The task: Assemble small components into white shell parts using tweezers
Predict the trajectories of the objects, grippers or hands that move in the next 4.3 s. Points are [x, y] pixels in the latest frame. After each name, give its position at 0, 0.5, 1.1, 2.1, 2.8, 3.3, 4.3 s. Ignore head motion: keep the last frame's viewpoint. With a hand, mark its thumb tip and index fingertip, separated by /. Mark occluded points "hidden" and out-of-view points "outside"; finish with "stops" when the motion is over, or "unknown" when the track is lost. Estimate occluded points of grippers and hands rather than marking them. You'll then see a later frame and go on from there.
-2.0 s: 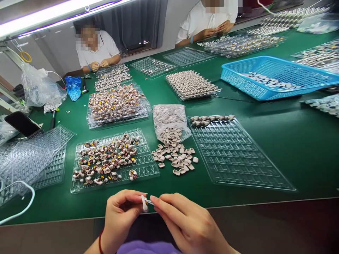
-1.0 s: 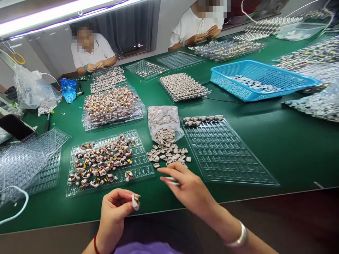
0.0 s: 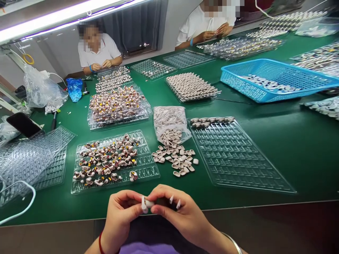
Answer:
white-tipped tweezers: [175, 202] [175, 204] [174, 203] [179, 207] [182, 213] [175, 218] [180, 234]
white earbud shell with wiring: [144, 205] [147, 200] [149, 198] [152, 207] [152, 209] [155, 214] [160, 221]
left hand: [149, 207]/[142, 201] [149, 206]/[143, 198] [149, 206]/[147, 199] [151, 212]/[148, 211] [152, 209]/[150, 200] [149, 218]/[154, 203] [158, 241]/[147, 214]
right hand: [150, 206]/[149, 204] [151, 200]/[148, 201] [150, 200]/[148, 204] [149, 214]/[155, 219] [157, 206]/[154, 203] [156, 209]/[145, 202] [162, 216]/[151, 206]

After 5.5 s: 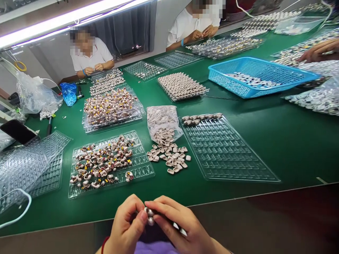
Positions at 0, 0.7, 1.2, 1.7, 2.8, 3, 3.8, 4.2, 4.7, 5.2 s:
white-tipped tweezers: [178, 228] [181, 228] [180, 230] [181, 241] [180, 238] [180, 241] [179, 232] [181, 230] [180, 227] [179, 220]
white earbud shell with wiring: [149, 216] [150, 218] [158, 226] [163, 233] [161, 230] [160, 231] [150, 215] [150, 215] [149, 212] [154, 213]
left hand: [146, 212]/[145, 227] [150, 218]/[145, 217] [156, 231]/[142, 218] outside/[165, 212] [167, 249]/[164, 210] [166, 248]/[164, 212] [159, 229]/[151, 227] [155, 227]/[152, 227] [151, 221]/[147, 226] [153, 218]/[154, 215]
right hand: [158, 218]/[144, 206] [160, 218]/[147, 206] [158, 228]/[143, 214] [165, 237]/[156, 239] [163, 235]/[153, 233] [160, 236]/[151, 234] [158, 220]/[151, 213] [161, 220]/[152, 211] [160, 220]/[150, 209] [161, 217]/[153, 216]

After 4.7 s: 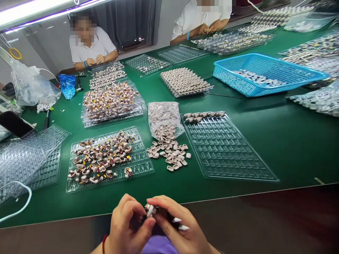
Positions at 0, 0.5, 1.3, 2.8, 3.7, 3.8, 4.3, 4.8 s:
white-tipped tweezers: [179, 224] [178, 216] hidden [172, 203] [176, 219] stops
white earbud shell with wiring: [150, 210] [155, 210] hidden [206, 119] stops
white earbud shell with yellow-taped component: [128, 172] [128, 172] [126, 170] [144, 205] [145, 204] [145, 206] [146, 212] [145, 213]
left hand: [150, 216]/[145, 221] [151, 213]/[152, 211] [124, 173]/[122, 171] [145, 205]/[145, 202] [144, 207]/[149, 200] [143, 208]/[149, 201] [143, 214]/[151, 204] [141, 211]/[150, 209]
right hand: [158, 216]/[149, 205] [160, 213]/[151, 211] unknown

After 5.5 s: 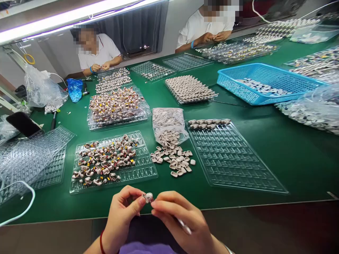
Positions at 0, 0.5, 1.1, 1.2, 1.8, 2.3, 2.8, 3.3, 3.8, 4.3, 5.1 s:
white-tipped tweezers: [183, 225] [175, 219] [172, 215] [172, 210] [171, 198] [175, 207] [172, 203] [168, 204] [163, 206] [166, 203] [157, 186]
white earbud shell with yellow-taped component: [149, 198] [150, 198] [150, 198] [152, 201] [158, 209] [155, 210] [155, 210] [151, 208] [149, 208] [151, 207] [140, 194]
left hand: [147, 198]/[146, 200] [151, 202]/[146, 205] [150, 204]/[147, 205] [149, 206]/[148, 206] [150, 210]/[157, 210] [147, 211]/[156, 209] [149, 211]/[156, 209] [149, 213]/[149, 210] [147, 214]/[148, 212] [149, 218]/[151, 211] [138, 194]/[145, 193]
right hand: [158, 209]/[151, 207] [157, 202]/[152, 204] [157, 202]/[152, 205] [157, 201]/[153, 207] [159, 212]/[159, 208] [157, 212]/[157, 209] [149, 215]/[157, 213] [148, 208]/[155, 212] [155, 210]/[155, 217] [152, 215]/[153, 209] [155, 193]/[144, 175]

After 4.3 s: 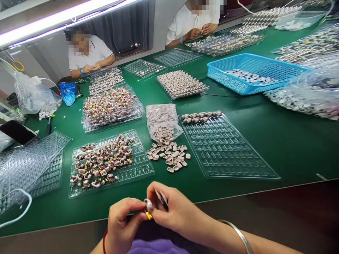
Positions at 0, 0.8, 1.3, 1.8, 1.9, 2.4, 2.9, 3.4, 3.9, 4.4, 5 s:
white-tipped tweezers: [163, 200] [154, 184] [168, 179] [149, 192] [147, 191] [146, 191] [146, 190] [145, 190] [144, 191] [143, 192] [153, 193]
white earbud shell with yellow-taped component: [148, 206] [138, 193] [139, 193] [140, 193] [141, 193] [141, 194] [141, 193] [137, 191] [138, 193] stops
left hand: [147, 217]/[148, 210] [136, 194]/[142, 192] [136, 193]/[142, 193] [136, 194]/[142, 192] [136, 193]/[143, 192] [137, 193]/[142, 192] [137, 193]/[142, 192] [134, 191]/[139, 189] [134, 192]/[139, 192] [136, 195]/[141, 192] [137, 194]/[141, 192]
right hand: [150, 213]/[150, 207] [152, 191]/[140, 174] [174, 177]/[171, 162] [157, 194]/[148, 192] [159, 193]/[148, 190] [157, 192]/[145, 188] [155, 194]/[145, 188] [147, 194]/[145, 192] [147, 196]/[146, 195] [154, 196]/[146, 192] [153, 199]/[146, 194]

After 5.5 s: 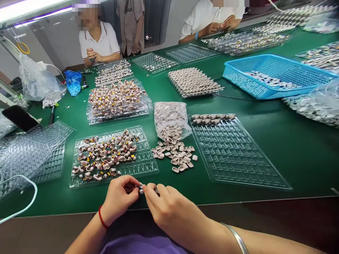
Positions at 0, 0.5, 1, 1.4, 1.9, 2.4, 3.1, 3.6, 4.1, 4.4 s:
white-tipped tweezers: [155, 190] [149, 188] [145, 186] [145, 187] [144, 188] [155, 189] [152, 199] [159, 206] [168, 214] [172, 232]
white earbud shell with yellow-taped component: [141, 190] [140, 190] [141, 190] [141, 189] [141, 189] [141, 190] [140, 195] [146, 199] [153, 204] [154, 212]
right hand: [153, 198]/[148, 192] [161, 189]/[153, 188] [156, 189]/[148, 186] [157, 192]/[147, 184] [155, 193]/[145, 184] [153, 192]/[146, 186] [153, 191]/[141, 189] unknown

